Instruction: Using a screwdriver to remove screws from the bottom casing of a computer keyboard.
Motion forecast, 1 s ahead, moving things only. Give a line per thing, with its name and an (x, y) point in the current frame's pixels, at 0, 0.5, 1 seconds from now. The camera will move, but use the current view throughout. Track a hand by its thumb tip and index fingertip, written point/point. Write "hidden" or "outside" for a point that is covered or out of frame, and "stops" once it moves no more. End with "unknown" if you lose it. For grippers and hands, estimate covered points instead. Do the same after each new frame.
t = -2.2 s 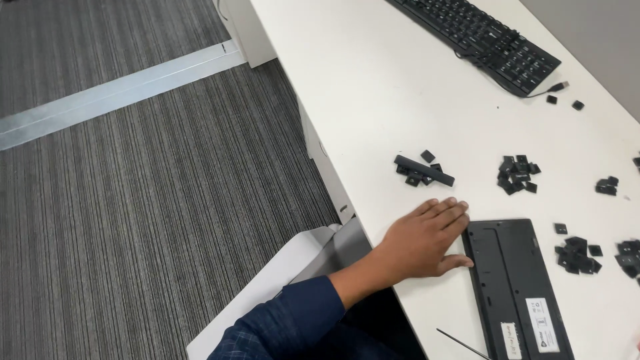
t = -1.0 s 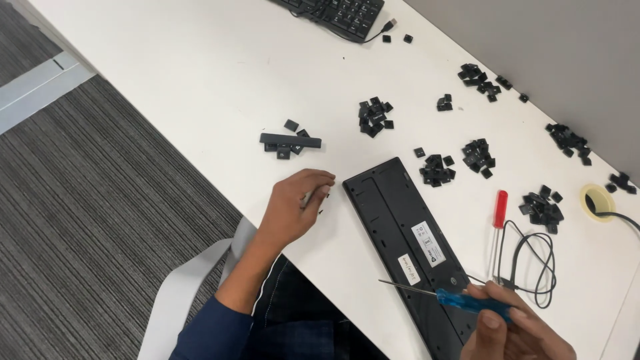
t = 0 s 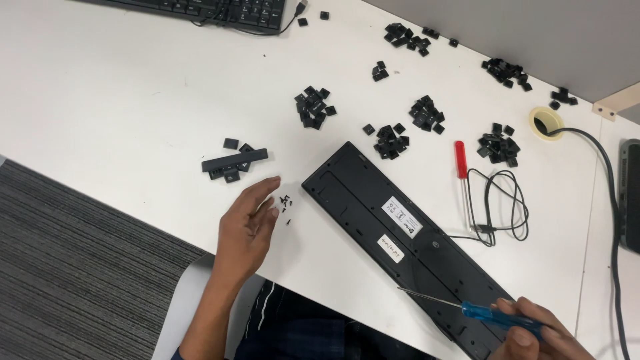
blue-handled screwdriver: (478, 312) (481, 324) outside
left hand: (277, 212)/(279, 179) (298, 215)/(296, 179) (369, 231)/(377, 214)
right hand: (522, 322)/(526, 308) (556, 330)/(524, 313) outside

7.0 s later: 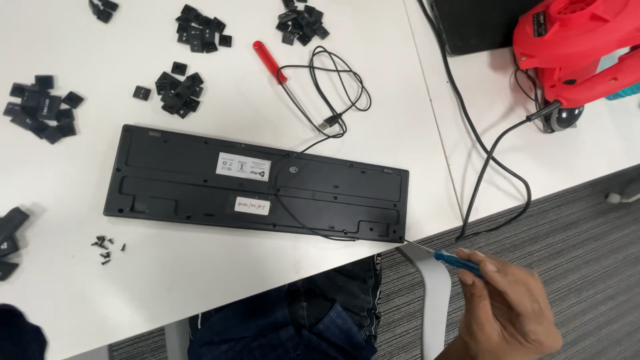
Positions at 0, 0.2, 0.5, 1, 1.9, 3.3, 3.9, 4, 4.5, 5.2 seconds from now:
blue-handled screwdriver: (446, 258) (450, 262) (448, 265) (454, 269) (470, 229) (463, 227) (467, 230) (468, 232) (471, 226) (469, 231)
black keyboard with white labels on its casing: (260, 186) (260, 186) (260, 186) (262, 203) (257, 190) (253, 186) stops
right hand: (468, 265)/(481, 262) (468, 273)/(488, 269) (465, 278)/(480, 277) (475, 281)/(482, 277) (482, 231)/(490, 213) (478, 237)/(492, 228) (473, 252)/(491, 248) (471, 248)/(499, 242) (488, 244)/(504, 226) (479, 241)/(501, 236)

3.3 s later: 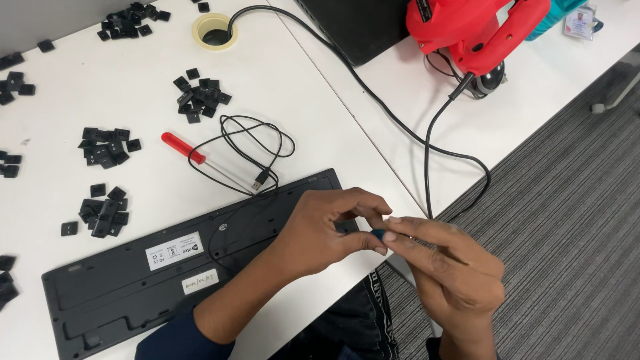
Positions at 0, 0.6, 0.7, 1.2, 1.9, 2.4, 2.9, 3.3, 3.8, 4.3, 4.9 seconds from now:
blue-handled screwdriver: (378, 235) (384, 236) (386, 237) (385, 231) (385, 236) (382, 237) (388, 234) (397, 236) (424, 236) (429, 235) (341, 255)
left hand: (380, 240)/(391, 215) (387, 246)/(395, 234) (396, 252)/(395, 231) (395, 249)/(392, 224) (391, 255)/(379, 226) (392, 257)/(375, 225) (353, 235)/(356, 230) (350, 228)/(350, 231) (348, 233)/(353, 233) (344, 226)/(344, 221) (196, 281)/(197, 269)
right hand: (392, 240)/(394, 230) (388, 258)/(401, 249) (386, 254)/(406, 241) (400, 245)/(403, 225) (390, 246)/(404, 235) (385, 248)/(401, 235) (409, 237)/(410, 232) (426, 238)/(429, 233) (459, 239)/(465, 233) (466, 238)/(472, 236) (361, 249)/(377, 229)

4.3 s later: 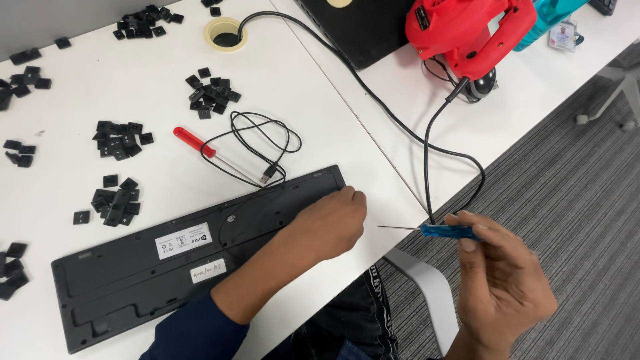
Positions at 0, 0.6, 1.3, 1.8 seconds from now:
blue-handled screwdriver: (431, 230) (345, 248) (256, 260) (196, 296)
left hand: (348, 224)/(347, 219) (205, 272)/(206, 261) outside outside
right hand: (467, 232)/(473, 230) (365, 243)/(380, 223) (280, 247)/(278, 222) (233, 280)/(224, 260)

